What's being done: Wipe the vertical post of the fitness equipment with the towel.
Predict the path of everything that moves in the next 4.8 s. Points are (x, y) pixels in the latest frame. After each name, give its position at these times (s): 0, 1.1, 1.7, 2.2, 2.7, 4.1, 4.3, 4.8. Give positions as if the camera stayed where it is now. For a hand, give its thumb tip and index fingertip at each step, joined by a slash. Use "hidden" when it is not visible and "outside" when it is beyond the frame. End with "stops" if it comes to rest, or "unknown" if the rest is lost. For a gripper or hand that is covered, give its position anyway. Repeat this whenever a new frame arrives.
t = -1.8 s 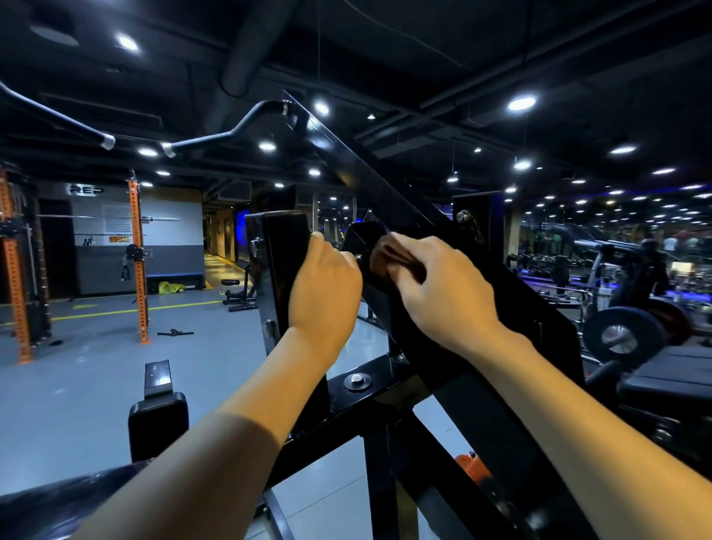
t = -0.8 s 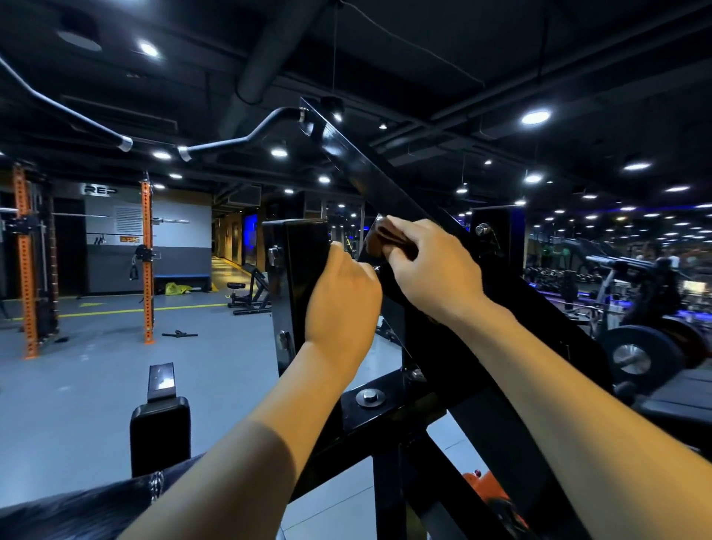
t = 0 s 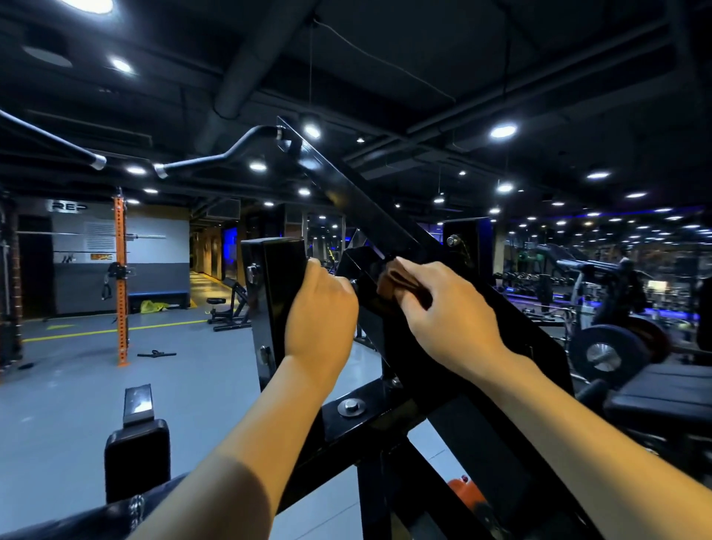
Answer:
brown towel: (395, 281) (439, 320) (440, 338) (462, 333) (456, 354) (519, 420) (557, 425) (536, 435)
left hand: (334, 303)/(327, 307) (333, 304)/(329, 312) (327, 307)/(325, 317) (328, 307)/(326, 314) (326, 305)/(326, 315) (323, 313)/(324, 322) stops
right hand: (404, 288)/(399, 253) (443, 331)/(439, 291) (450, 354)/(444, 307) (467, 346)/(466, 305) (463, 371)/(460, 319) (526, 443)/(523, 379) (561, 442)/(558, 384) (545, 456)/(543, 389)

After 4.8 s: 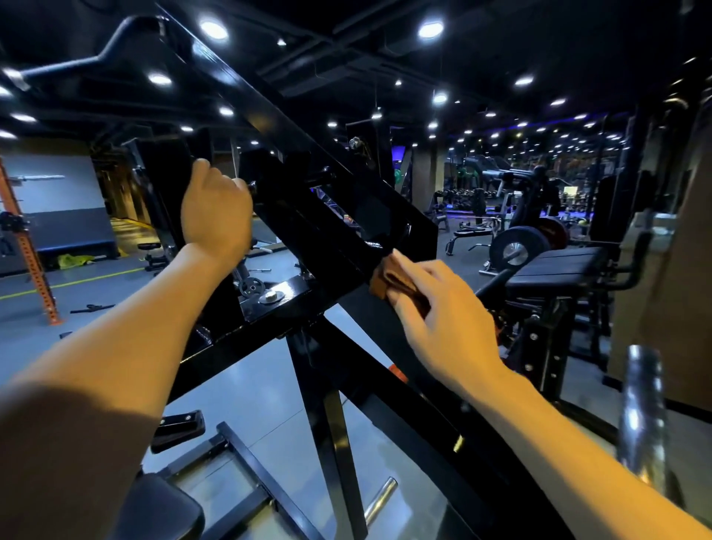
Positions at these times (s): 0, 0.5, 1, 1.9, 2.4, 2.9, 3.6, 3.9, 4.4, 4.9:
brown towel: (392, 279) (451, 316) (475, 316) (514, 336) (478, 394) (499, 372) (446, 353) (368, 254) (350, 258) (332, 245)
right hand: (397, 291)/(398, 247) (451, 328)/(451, 286) (473, 318)/(469, 291) (532, 291)/(486, 288) (498, 427)/(481, 350) (512, 405)/(507, 384) (456, 384)/(469, 328) (372, 267)/(388, 237) (355, 281)/(370, 243) (337, 266)/(350, 225)

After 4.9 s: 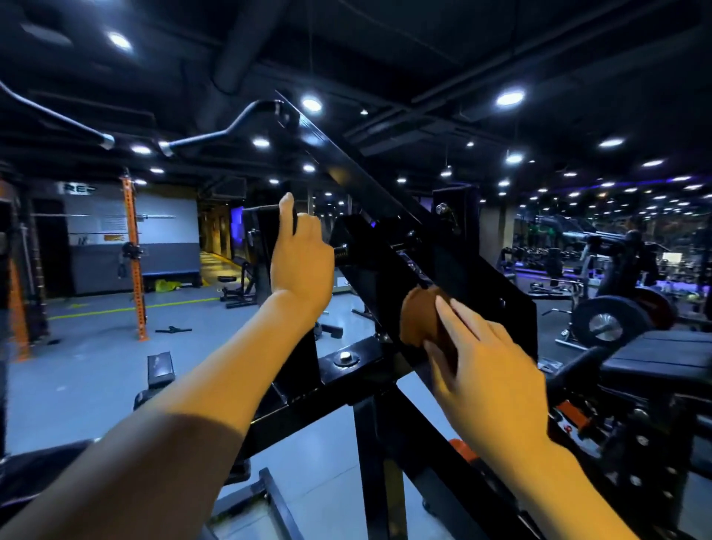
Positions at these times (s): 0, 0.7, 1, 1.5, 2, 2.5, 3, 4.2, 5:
brown towel: (423, 317) (386, 268) (333, 209) (363, 224) (367, 230) (398, 273) (343, 227) (365, 248) (481, 363)
left hand: (318, 270)/(302, 274) (316, 264)/(309, 276) (315, 263)/(305, 271) (311, 265)/(304, 275) (307, 261)/(306, 273) (311, 264)/(305, 275) (311, 264)/(303, 273) (319, 266)/(305, 272) (363, 299)/(349, 262)
right hand: (427, 342)/(443, 298) (391, 284)/(402, 249) (342, 218)/(350, 201) (370, 228)/(385, 224) (384, 226)/(386, 219) (411, 279)/(415, 250) (352, 235)/(358, 209) (372, 258)/(384, 229) (493, 386)/(500, 348)

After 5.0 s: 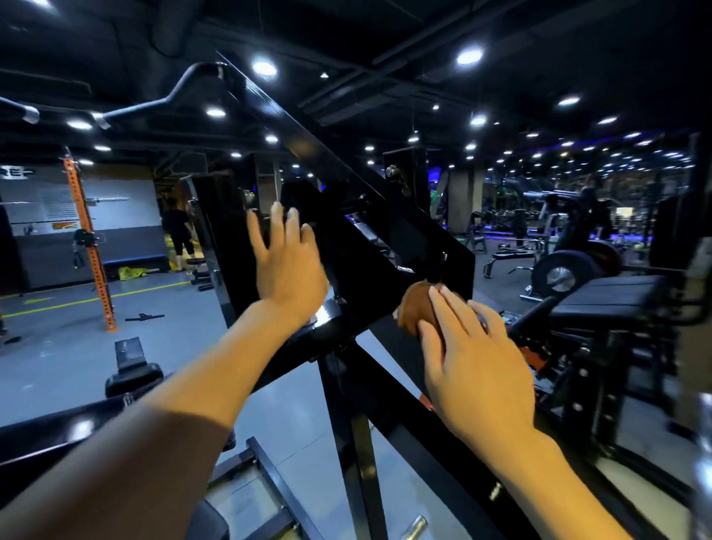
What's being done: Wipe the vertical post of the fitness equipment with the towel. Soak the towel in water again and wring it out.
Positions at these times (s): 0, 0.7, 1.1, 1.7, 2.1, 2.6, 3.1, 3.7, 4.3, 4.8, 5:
brown towel: (417, 308) (465, 369) outside outside outside outside outside outside outside outside outside
left hand: (312, 261)/(297, 226) (421, 339)/(383, 306) (460, 401)/(423, 360) outside/(513, 485) outside outside outside outside outside outside outside
right hand: (425, 327)/(435, 295) (480, 389)/(484, 339) outside/(645, 505) outside outside outside outside outside outside outside outside

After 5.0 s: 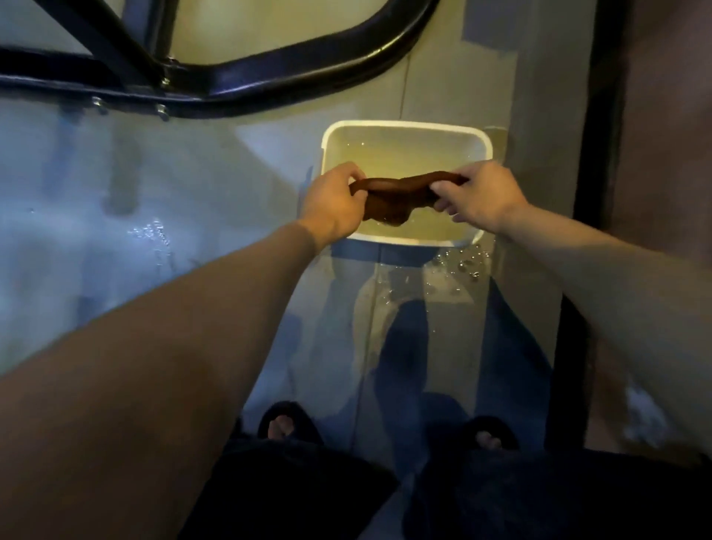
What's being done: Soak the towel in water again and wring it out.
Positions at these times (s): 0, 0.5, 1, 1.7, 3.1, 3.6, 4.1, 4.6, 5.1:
brown towel: (398, 196) (399, 209) (393, 182) (400, 204) (402, 207) (398, 192) (393, 193) (402, 204) (404, 206)
left hand: (364, 186)/(368, 182) (360, 201)/(362, 202) (370, 147)/(374, 159) (377, 173)/(378, 187) (376, 212)/(387, 203) (397, 213)/(392, 197) (383, 208)/(376, 193) (386, 211)/(391, 186) (390, 230)/(400, 184)
right hand: (434, 184)/(436, 195) (426, 195)/(433, 200) (420, 144)/(414, 152) (405, 159)/(401, 179) (418, 216)/(417, 214) (394, 211)/(390, 174) (396, 206)/(390, 177) (422, 198)/(416, 183) (403, 197)/(411, 184)

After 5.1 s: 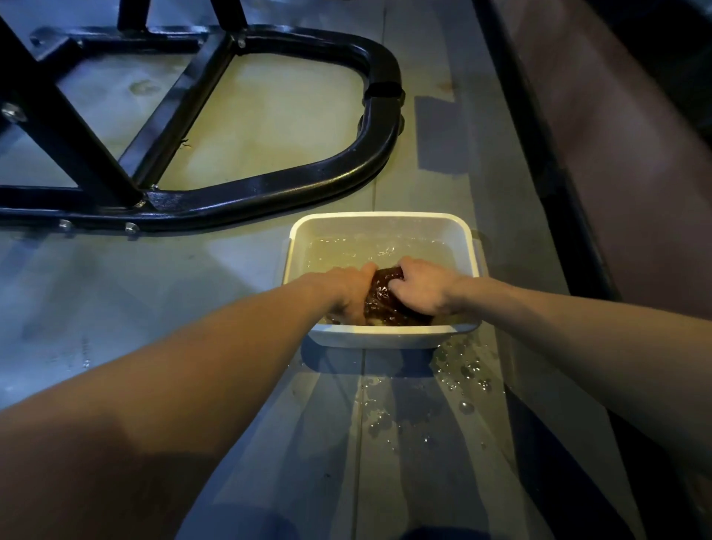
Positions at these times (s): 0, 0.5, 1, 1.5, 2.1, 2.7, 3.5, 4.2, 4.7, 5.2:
brown towel: (387, 298) (383, 284) (385, 290) (385, 292) (383, 292) (384, 280) stops
left hand: (375, 327)/(380, 277) (366, 303)/(374, 278) (366, 306)/(371, 291) (370, 305)/(380, 280) (376, 297)/(371, 293) (360, 296)/(381, 265) (369, 310)/(376, 273) (363, 294)/(373, 283) (378, 299)/(365, 303) (368, 304)/(378, 269)
right hand: (385, 285)/(393, 275) (393, 292)/(388, 281) (392, 301)/(390, 281) (399, 296)/(395, 276) (383, 295)/(392, 290) (398, 288)/(387, 278) (387, 305)/(385, 275) (392, 299)/(383, 271) (375, 298)/(380, 270) (389, 307)/(389, 278)

